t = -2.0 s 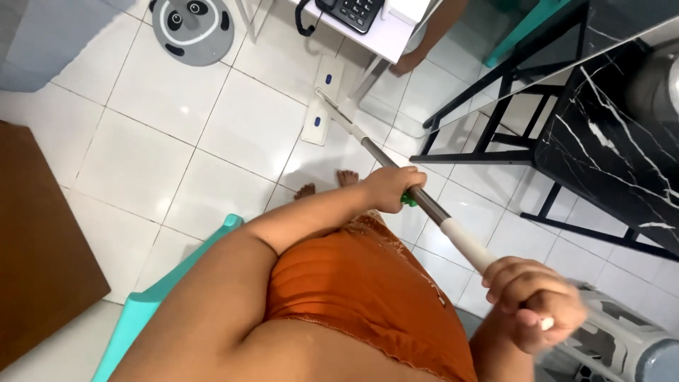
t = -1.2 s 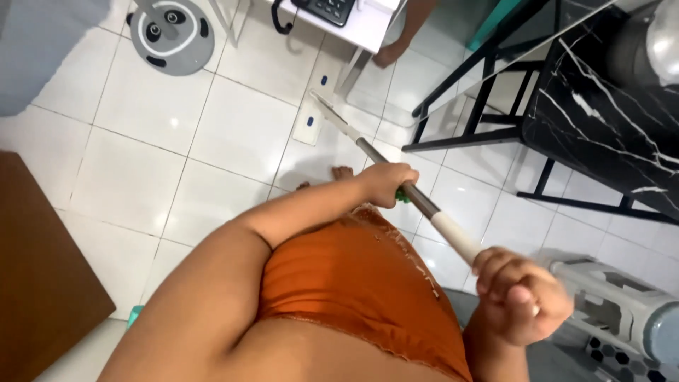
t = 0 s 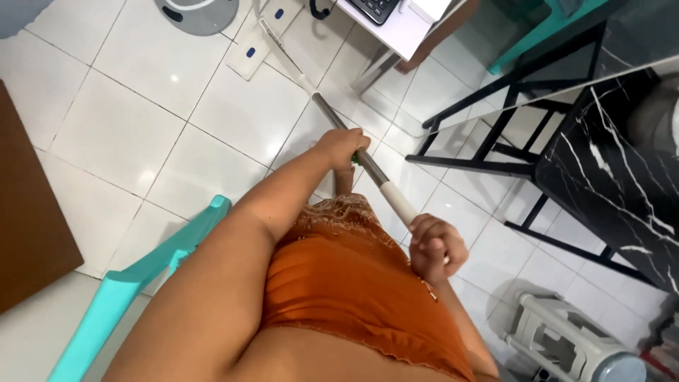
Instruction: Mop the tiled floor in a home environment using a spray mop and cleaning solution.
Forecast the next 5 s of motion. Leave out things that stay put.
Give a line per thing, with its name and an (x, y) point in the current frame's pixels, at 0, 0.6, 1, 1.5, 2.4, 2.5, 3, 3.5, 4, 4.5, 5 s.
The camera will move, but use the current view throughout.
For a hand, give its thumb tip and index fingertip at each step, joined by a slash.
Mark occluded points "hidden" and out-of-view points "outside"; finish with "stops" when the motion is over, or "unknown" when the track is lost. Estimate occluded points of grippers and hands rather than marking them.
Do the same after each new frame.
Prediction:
white flat mop with metal pole: (333, 117) (371, 140) (350, 105) (375, 186) (233, 145) (265, 148) (459, 162) (441, 229) (379, 254) (512, 220) (409, 263)
small spray bottle with green nozzle: (354, 158) (400, 182) (407, 201) (415, 226) (275, 163) (305, 165) (471, 176) (466, 219) (395, 236) (551, 216) (412, 237)
left hand: (351, 163)/(359, 153) (391, 181)/(402, 176) (360, 146)/(370, 139) (400, 226)/(416, 217) (275, 174)/(263, 138) (303, 176)/(297, 140) (462, 182)/(476, 161) (459, 228)/(466, 206) (393, 244)/(389, 220) (543, 223)/(558, 196) (419, 241)/(394, 228)
right hand: (443, 240)/(434, 244) (528, 281)/(511, 295) (429, 231)/(425, 239) (598, 329)/(581, 334) (344, 180)/(343, 190) (392, 182)/(383, 187) (619, 248)/(606, 261) (664, 282)/(648, 287) (514, 286)/(515, 284) outside (541, 242)/(535, 241)

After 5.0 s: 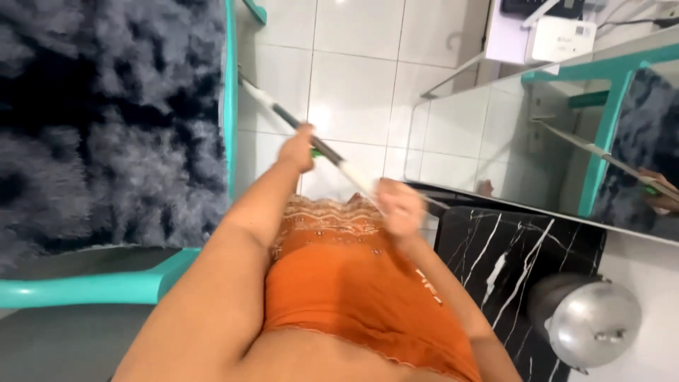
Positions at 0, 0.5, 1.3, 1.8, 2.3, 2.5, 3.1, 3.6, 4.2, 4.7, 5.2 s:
white flat mop with metal pole: (291, 120) (325, 112) (285, 72) (252, 45) (363, 138) (371, 135) (311, 75) (376, 160) (292, 111) (421, 144) (292, 127)
small spray bottle with green nozzle: (314, 153) (360, 163) (326, 122) (294, 98) (409, 179) (406, 178) (339, 119) (416, 193) (325, 147) (466, 175) (326, 156)
left hand: (313, 163)/(315, 128) (346, 163)/(361, 131) (318, 127)/(327, 97) (284, 104)/(296, 77) (389, 172)/(415, 154) (399, 166)/(417, 156) (327, 120)/(344, 97) (400, 199)/(428, 183) (320, 146)/(324, 128) (448, 178)/(482, 155) (317, 157)/(320, 135)
right hand: (386, 198)/(384, 197) (448, 189)/(439, 204) (394, 128)/(389, 146) (337, 104)/(346, 132) (593, 252)/(562, 258) (568, 293)/(538, 296) (370, 170)/(375, 188) (614, 270)/(581, 286) (406, 165)/(403, 178) outside (420, 167)/(415, 168)

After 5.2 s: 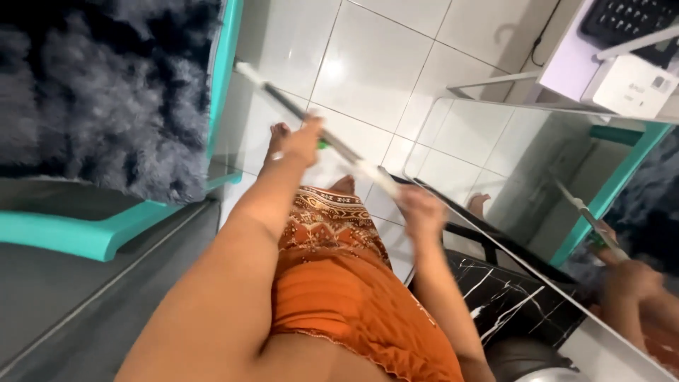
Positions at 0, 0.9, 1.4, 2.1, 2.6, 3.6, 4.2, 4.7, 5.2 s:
white flat mop with metal pole: (289, 105) (365, 152) (254, 139) (389, 211) (295, 129) (312, 293) (327, 187) (305, 330) outside
small spray bottle with green nozzle: (320, 144) (408, 193) (283, 170) (403, 259) (300, 164) (307, 305) (312, 213) (309, 336) outside
left hand: (310, 143)/(320, 118) (396, 196)/(423, 178) (286, 181)/(286, 151) (390, 256)/(423, 253) (288, 169)/(321, 141) (306, 302)/(321, 304) (312, 221)/(341, 188) (300, 330)/(322, 330) outside
right hand: (418, 193)/(413, 192) (619, 273)/(590, 286) (372, 208)/(371, 219) outside (275, 291)/(274, 292) outside (278, 313)/(269, 314) outside outside

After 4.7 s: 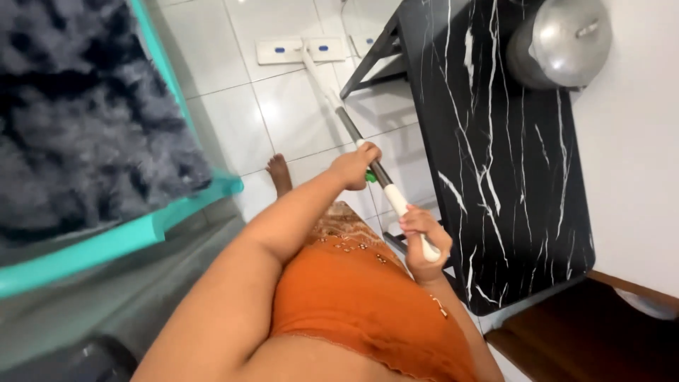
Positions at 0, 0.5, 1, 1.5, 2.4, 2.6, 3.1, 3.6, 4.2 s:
white flat mop with metal pole: (351, 128) (388, 230) (301, 173) (300, 160) (360, 104) (328, 92) (256, 96) (272, 92) (316, 54)
small spray bottle with green nozzle: (370, 176) (415, 256) (331, 205) (352, 183) (407, 117) (376, 94) (300, 95) (316, 83) (368, 47)
left hand: (360, 179)/(376, 161) (413, 262)/(427, 242) (323, 209)/(335, 186) (344, 185)/(356, 167) (397, 122)/(416, 87) (369, 89)/(377, 78) (300, 101)/(292, 79) (311, 90)/(303, 68) (353, 56)/(351, 30)
right hand: (408, 229)/(403, 231) (532, 347)/(529, 333) (380, 263)/(377, 261) (447, 220)/(441, 213) (580, 80)/(610, 75) (559, 27)/(544, 17) outside outside outside

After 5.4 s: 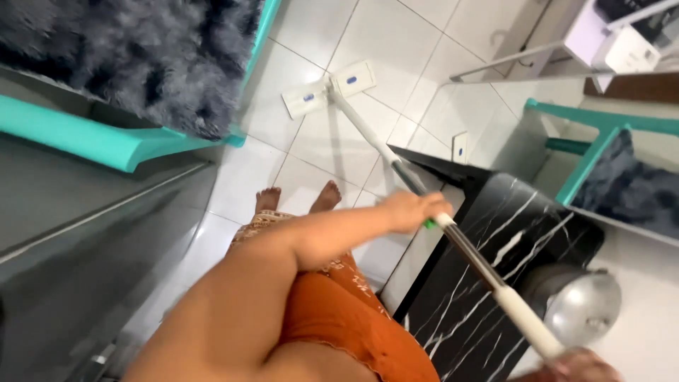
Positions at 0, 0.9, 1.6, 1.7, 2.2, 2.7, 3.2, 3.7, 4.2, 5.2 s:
white flat mop with metal pole: (412, 181) (338, 310) (325, 295) (317, 345) outside outside outside outside (267, 374) outside
small spray bottle with green nozzle: (429, 224) (340, 333) (261, 233) (253, 248) (234, 329) (213, 327) (208, 323) outside (256, 374) (270, 381)
left hand: (429, 214)/(448, 214) (333, 329)/(354, 334) (283, 232)/(278, 226) (275, 245)/(269, 239) (248, 332)/(243, 323) (226, 331)/(220, 326) (224, 323)/(212, 320) outside (246, 378)/(276, 361) (269, 374)/(284, 370)
right hand: (471, 255)/(462, 253) outside outside outside outside outside outside outside outside outside

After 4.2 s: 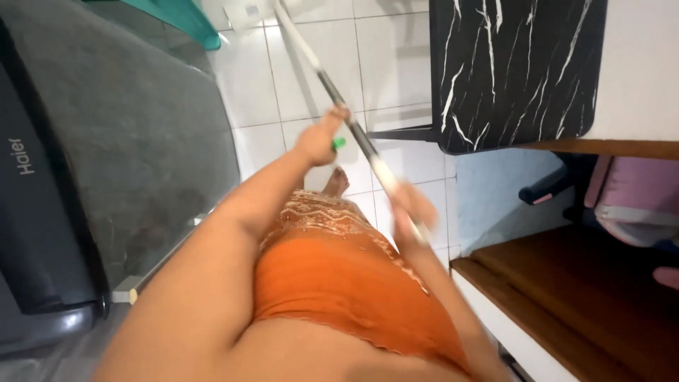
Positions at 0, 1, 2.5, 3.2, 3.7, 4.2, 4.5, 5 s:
white flat mop with metal pole: (334, 93) (338, 105) (282, 135) (284, 167) (384, 152) (380, 88) (391, 120) (387, 63)
small spray bottle with green nozzle: (337, 144) (357, 150) (308, 150) (306, 176) (397, 169) (372, 145) (387, 184) (366, 147)
left hand: (332, 154)/(348, 118) (353, 146)/(361, 125) (315, 158)/(315, 147) (323, 184)/(316, 176) (392, 180)/(396, 171) (379, 159)/(388, 131) (393, 197)/(410, 172) (372, 162)/(378, 119)
right hand: (394, 207)/(394, 205) (399, 232)/(400, 234) (381, 262)/(386, 263) (390, 302)/(394, 303) (444, 316)/(445, 322) (382, 184)/(381, 184) (408, 231)/(405, 233) (376, 165)/(383, 168)

